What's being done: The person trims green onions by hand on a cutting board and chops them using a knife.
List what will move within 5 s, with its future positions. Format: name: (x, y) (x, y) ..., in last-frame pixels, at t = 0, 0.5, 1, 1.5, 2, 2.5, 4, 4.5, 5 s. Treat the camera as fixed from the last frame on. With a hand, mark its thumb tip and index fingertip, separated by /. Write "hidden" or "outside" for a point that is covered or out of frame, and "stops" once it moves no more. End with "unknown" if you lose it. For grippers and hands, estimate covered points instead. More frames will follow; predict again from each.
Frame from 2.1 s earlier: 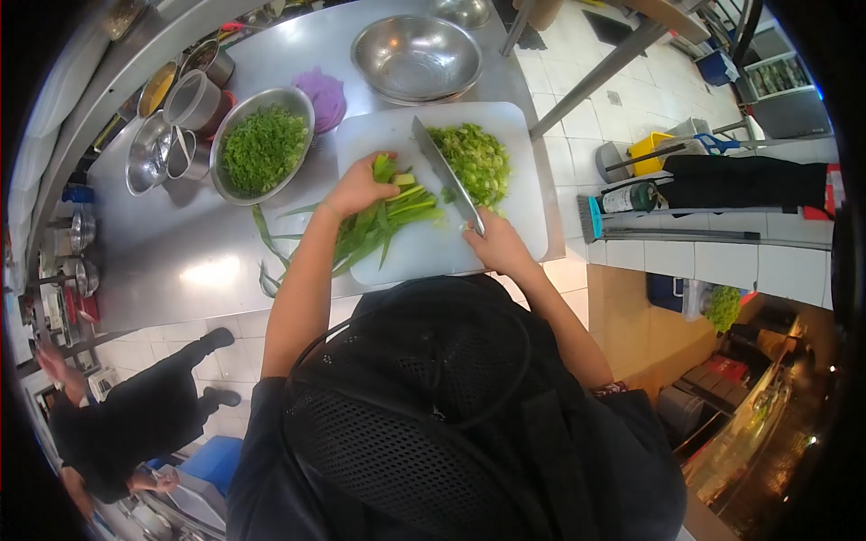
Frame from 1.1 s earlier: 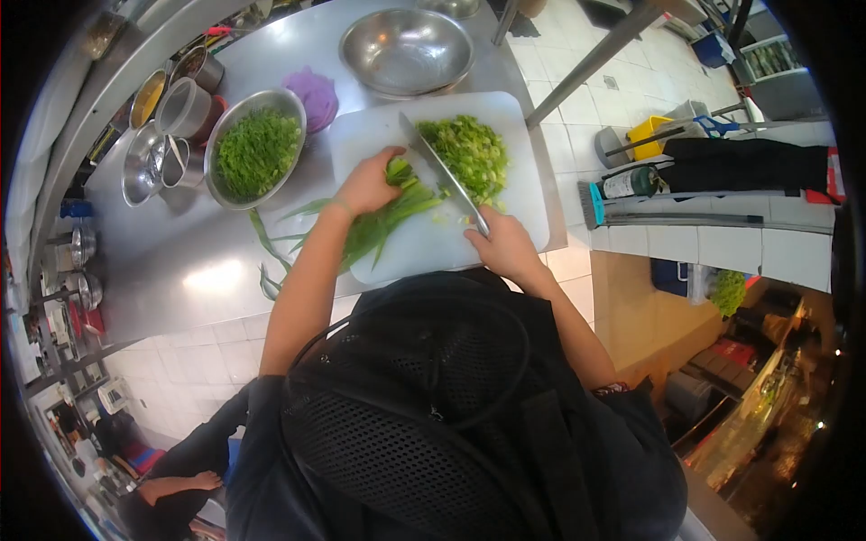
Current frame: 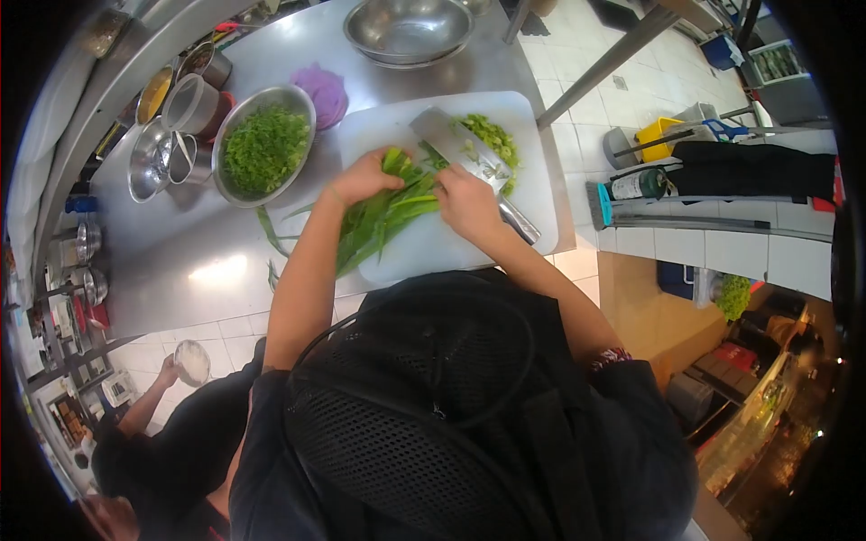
steel cleaver knife: (474, 162) (474, 162) (474, 162) (474, 162) (471, 172) (479, 156) (428, 182) (412, 170) (426, 193)
bunch of green onions: (376, 211) (379, 210) (378, 219) (372, 221) (350, 230) (349, 235) (362, 228) stops
left hand: (401, 182)/(412, 154) (402, 180)/(409, 153) (416, 188)/(398, 142) (432, 212)/(399, 150) (428, 219)/(412, 153) (439, 215)/(407, 153) (415, 181)/(411, 169) stops
right hand: (436, 189)/(441, 180) (445, 186)/(441, 181) (453, 191)/(449, 188) (464, 166)/(452, 154) (500, 224)/(494, 194) (505, 198)/(496, 167) (462, 229)/(467, 213) (446, 214)/(452, 201) (453, 240)/(454, 219)

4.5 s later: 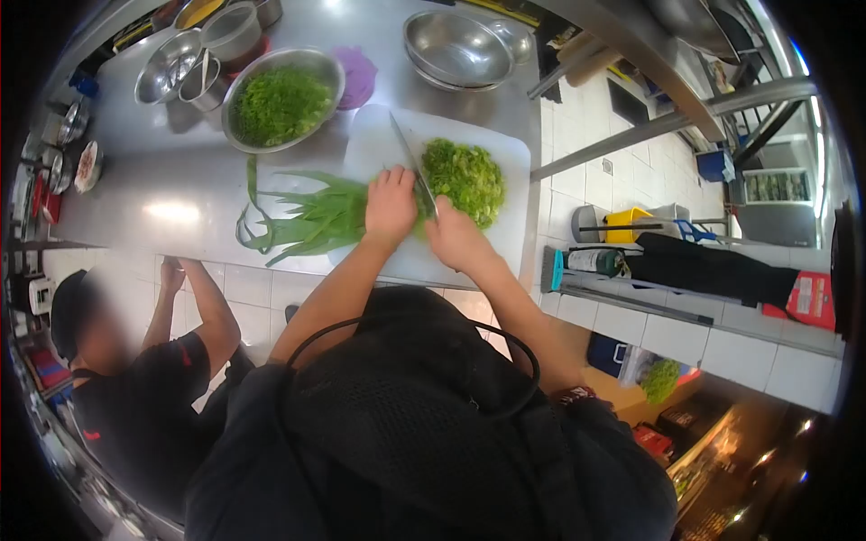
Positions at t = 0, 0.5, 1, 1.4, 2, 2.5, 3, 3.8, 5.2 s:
steel cleaver knife: (417, 173) (420, 199) (419, 176) (418, 190) (407, 195) (414, 180) (473, 205) (477, 207) (460, 203)
left hand: (408, 193)/(410, 180) (406, 187)/(408, 175) (408, 185)/(410, 174) (396, 191)/(399, 183) (396, 193)/(397, 183) (394, 194)/(399, 179) (411, 235)/(419, 229) (407, 206)/(409, 205) (390, 181)/(394, 176)
right hand: (430, 224)/(439, 215) (427, 250)/(434, 232) (429, 223)/(436, 207) (428, 240)/(439, 226) (422, 252)/(430, 240) (431, 228)/(435, 221) (469, 258)/(475, 248) (473, 262)/(478, 256) (459, 262)/(468, 250)

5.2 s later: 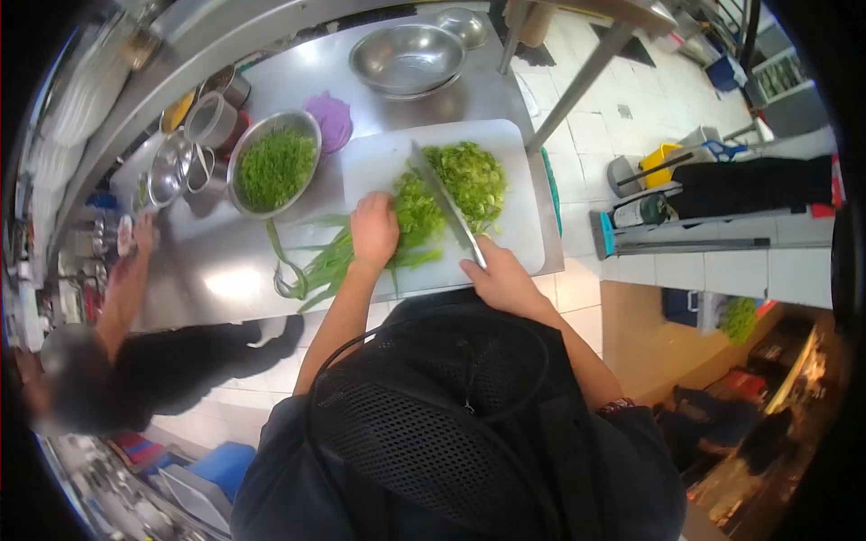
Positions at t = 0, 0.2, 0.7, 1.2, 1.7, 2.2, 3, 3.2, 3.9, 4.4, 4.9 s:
steel cleaver knife: (448, 204) (403, 222) (404, 215) (398, 209) (422, 204) (470, 223) (494, 214) (464, 213) (398, 223) (451, 219) (427, 222)
bunch of green onions: (355, 246) (352, 253) (353, 252) (356, 250) (359, 247) (359, 247) (359, 247) (356, 255) (358, 253) (374, 246) (350, 253)
long curled green onion leaf: (277, 248) (277, 248) (277, 248) (277, 248) (277, 248) (328, 180) hidden hidden hidden hidden hidden
left hand: (388, 204)/(389, 198) (391, 210)/(389, 202) (391, 210)/(389, 203) (391, 210)/(386, 201) (290, 209)/(289, 203) (323, 202)/(316, 202) (381, 144)/(382, 143) (380, 212)/(383, 204) (391, 218)/(387, 208) (389, 190)/(384, 184) (409, 254)/(390, 209)
right hand: (465, 260)/(473, 247) (436, 278)/(443, 258) (433, 263)/(440, 248) (427, 248)/(430, 229) (451, 259)/(456, 247) (487, 275)/(494, 267) (509, 271)/(517, 262) (487, 266)/(495, 257) (421, 265)/(436, 252) (465, 283)/(477, 273) (450, 271)/(458, 260)

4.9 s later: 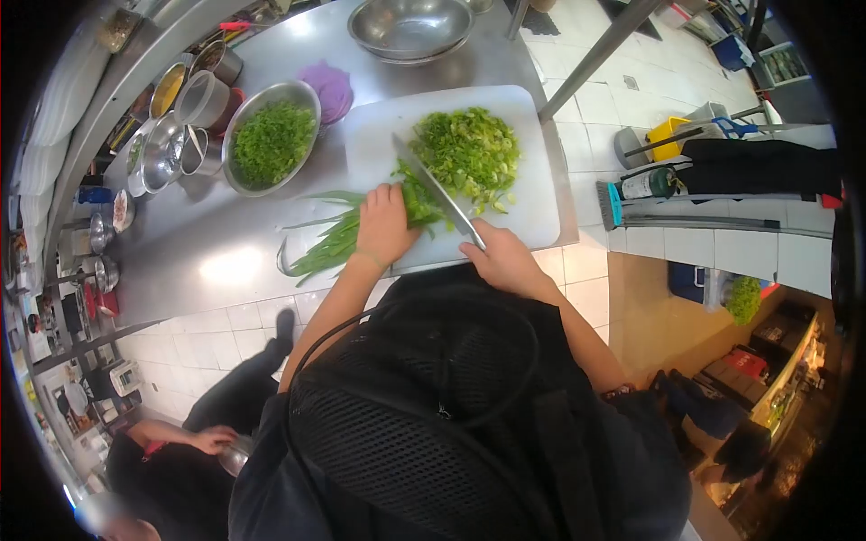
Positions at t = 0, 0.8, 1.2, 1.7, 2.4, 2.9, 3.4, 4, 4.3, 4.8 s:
steel cleaver knife: (438, 192) (458, 183) (439, 167) (422, 162) (415, 171) (410, 167) (431, 169) (477, 186) (437, 191) (407, 182)
left hand: (419, 226)/(397, 179) (433, 190)/(415, 161) (421, 188)/(421, 178) (422, 189)/(420, 177) (420, 189)/(418, 177) (416, 188)/(415, 177) (410, 182)/(412, 171) (391, 180)/(395, 169) (400, 187)/(400, 179) (405, 194)/(401, 184)
right hand: (464, 244)/(472, 231) (476, 233)/(483, 217) (462, 220)/(471, 203) (442, 208)/(450, 190) (439, 215)/(446, 198) (434, 215)/(443, 200) (457, 221)/(466, 207) (498, 237)/(510, 222) (466, 243)/(474, 222) (441, 234)/(448, 216)

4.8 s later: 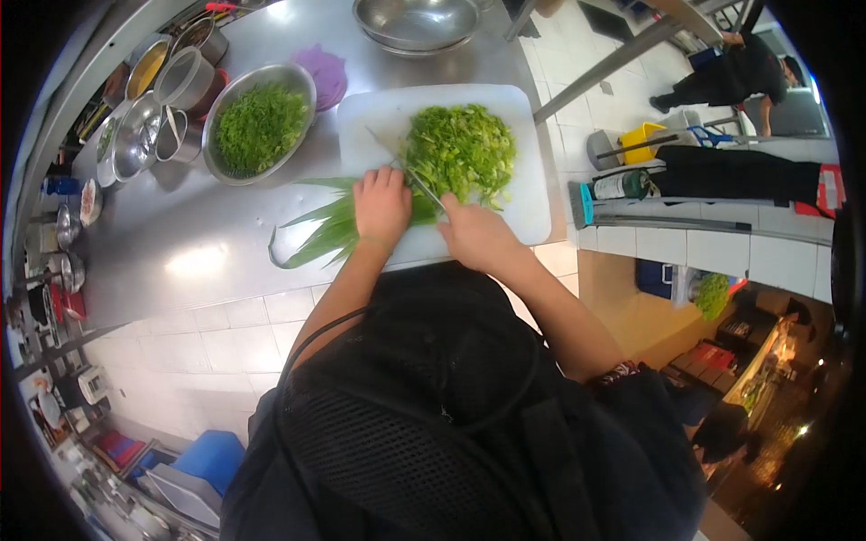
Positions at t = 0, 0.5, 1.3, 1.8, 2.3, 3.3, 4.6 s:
steel cleaver knife: (411, 174) (460, 165) (476, 179) (490, 186) (422, 201) (406, 177) (451, 180)
bunch of green onions: (346, 218) (353, 214) (349, 217) (375, 215) (349, 222) (346, 220) (364, 224)
left hand: (403, 187)/(399, 177) (409, 176)/(410, 167) (422, 180)/(430, 175) (373, 161)/(379, 156) (395, 182)/(394, 173) (393, 181)/(391, 172) (397, 215)/(398, 176)
right hand: (446, 229)/(453, 211) (484, 226)/(494, 211) (488, 240)/(497, 230) (500, 242)/(509, 235) (452, 262)/(460, 248) (437, 226)/(446, 214) (471, 241)/(478, 221)

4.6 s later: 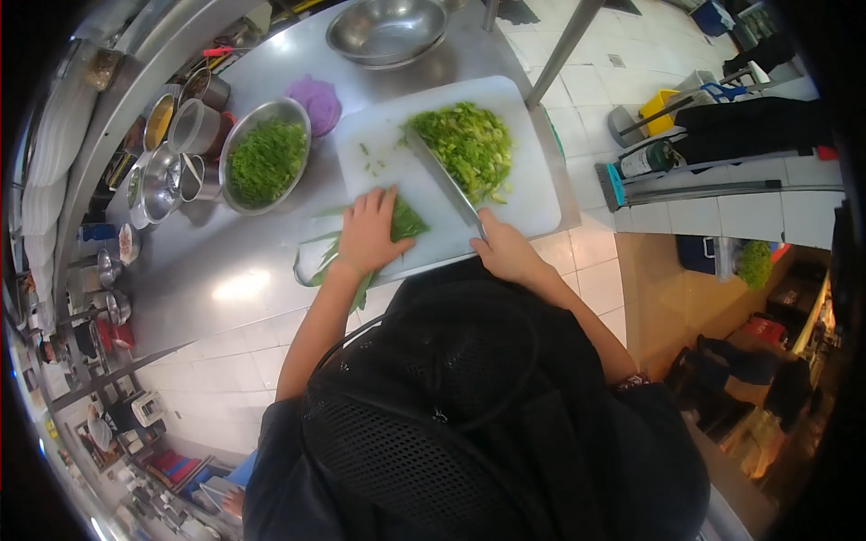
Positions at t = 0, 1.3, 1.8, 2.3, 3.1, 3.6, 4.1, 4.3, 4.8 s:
steel cleaver knife: (447, 181) (449, 189) (419, 176) (436, 196) (411, 167) (417, 165) (403, 190) (400, 191) (393, 178)
left hand: (398, 223)/(393, 186) (421, 194)/(422, 186) (424, 199)/(422, 185) (421, 196)/(418, 185) (416, 200)/(415, 191) (408, 195)/(410, 189) (402, 204)/(402, 193) stops
right hand: (474, 238)/(480, 217) (473, 233)/(476, 204) (448, 225)/(458, 210) (449, 241)/(461, 224) (429, 218)/(441, 208) (438, 210)/(448, 195) (425, 249)/(436, 232) (421, 236)/(429, 217) (416, 230)/(427, 217)

